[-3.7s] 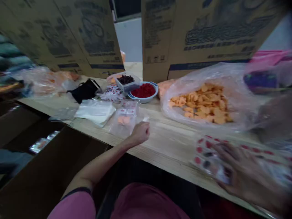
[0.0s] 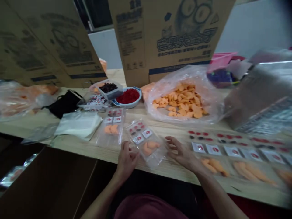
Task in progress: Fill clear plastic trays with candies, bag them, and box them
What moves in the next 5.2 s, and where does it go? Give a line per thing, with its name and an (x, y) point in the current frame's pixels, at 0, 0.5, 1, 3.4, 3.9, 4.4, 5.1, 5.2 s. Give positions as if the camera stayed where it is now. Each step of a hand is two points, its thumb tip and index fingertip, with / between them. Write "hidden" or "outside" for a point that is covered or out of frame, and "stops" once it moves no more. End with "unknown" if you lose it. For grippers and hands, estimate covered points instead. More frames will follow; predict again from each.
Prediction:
clear plastic tray of candies: (146, 142) (145, 142) (111, 124) hidden hidden hidden hidden hidden
clear plastic tray of candies: (208, 155) (208, 155) (208, 155) (196, 149) (197, 149) (194, 149) (197, 152) (197, 151)
clear plastic bag: (147, 144) (147, 146) (112, 126) hidden hidden hidden hidden hidden
left hand: (137, 151)/(133, 143) (140, 158)/(134, 144) (99, 133)/(101, 125) unknown
right hand: (167, 151)/(164, 139) (156, 154)/(158, 141) (111, 133)/(118, 126) (183, 155)/(198, 136) (184, 157)/(197, 135) (185, 158)/(195, 136) (187, 161)/(196, 137) (188, 162)/(196, 137)

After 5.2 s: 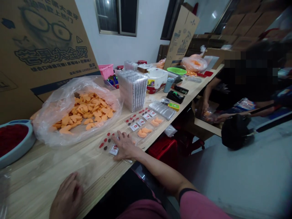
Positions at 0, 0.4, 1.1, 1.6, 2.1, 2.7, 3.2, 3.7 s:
clear plastic tray of candies: (115, 147) (119, 147) (110, 172) (109, 167) (101, 171) (96, 172) (63, 194) (65, 182)
clear plastic bag: (81, 167) (74, 164) (53, 177) (58, 179) (61, 183) (88, 174) (63, 196) (68, 185)
left hand: (79, 186)/(79, 190) (76, 188)/(82, 183) (76, 182)/(81, 180) (76, 196)/(81, 184) (79, 191)/(84, 184) (90, 184)/(91, 176) outside/(55, 218) outside/(43, 207)
right hand: (114, 161)/(111, 136) (117, 158)/(110, 139) (114, 181)/(90, 179) (108, 177)/(92, 165) (95, 187)/(83, 164) (108, 174)/(103, 166) (94, 185)/(93, 178) (70, 190)/(73, 170)

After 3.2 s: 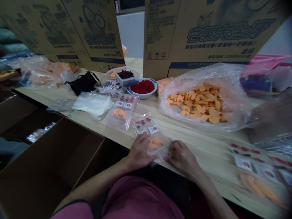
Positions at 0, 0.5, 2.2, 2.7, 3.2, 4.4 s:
clear plastic tray of candies: (150, 135) (151, 130) (145, 116) stops
clear plastic tray of candies: (258, 175) (258, 175) hidden hidden hidden (200, 179)
clear plastic bag: (150, 136) (152, 133) (145, 118) stops
clear plastic bag: hidden hidden (93, 103) (93, 104) (147, 112) (170, 133)
left hand: (154, 154)/(152, 145) (144, 141)/(146, 132) (100, 98)/(97, 98) (92, 97)/(91, 97) (149, 126)/(150, 130) (178, 151)/(178, 151)
right hand: (169, 155)/(172, 151) (159, 140)/(161, 130) unknown

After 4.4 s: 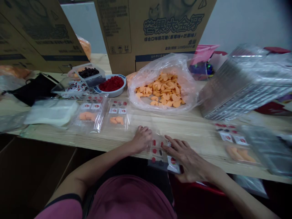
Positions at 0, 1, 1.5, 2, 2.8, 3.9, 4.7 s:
clear plastic tray of candies: (171, 158) (164, 150) (165, 148) (150, 135) (146, 131) (143, 131) (148, 132)
clear plastic bag: (142, 125) (143, 130) (149, 135) (148, 132) (146, 130) (144, 130) (149, 134)
left hand: (150, 140)/(151, 140) (149, 146)/(155, 145) (154, 140)/(159, 132) (159, 160)/(163, 152) (148, 152)/(148, 145) (138, 152)/(144, 152) (136, 148)/(136, 136)
right hand: (177, 173)/(162, 147) (162, 155)/(160, 133) (175, 168)/(170, 144) (163, 150)/(159, 138) (155, 149)/(154, 143) (144, 148)/(144, 148) (152, 144)/(158, 133)

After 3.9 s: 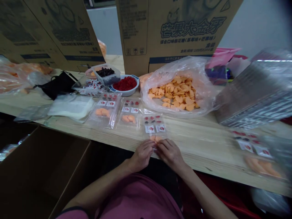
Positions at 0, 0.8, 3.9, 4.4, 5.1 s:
clear plastic tray of candies: (156, 131) (159, 133) (130, 112) stops
clear plastic tray of candies: (256, 155) (256, 155) (198, 143) (198, 165) (189, 164)
clear plastic bag: (155, 130) (159, 135) (129, 114) stops
clear plastic bag: hidden hidden (132, 112) (154, 123) (158, 130)
left hand: (152, 151)/(158, 151) (148, 147)/(148, 135) (139, 128)/(140, 130) (166, 139)/(165, 139) (172, 155)/(173, 153)
right hand: (157, 148)/(157, 147) (165, 144)/(170, 135) (191, 142)/(193, 130) (204, 178)/(188, 150) (195, 176)/(180, 149)

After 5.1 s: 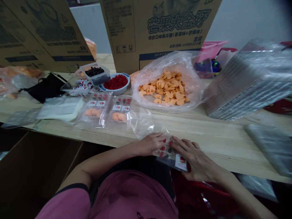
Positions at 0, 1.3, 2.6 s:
clear plastic tray of candies: (178, 157) (179, 152) (149, 140)
clear plastic bag: (148, 127) (168, 143) (150, 145)
left hand: (162, 150)/(163, 148) (170, 150)/(172, 142) (141, 154)/(140, 137)
right hand: (184, 168)/(169, 144) (192, 162)/(199, 165) (154, 145)/(156, 136)

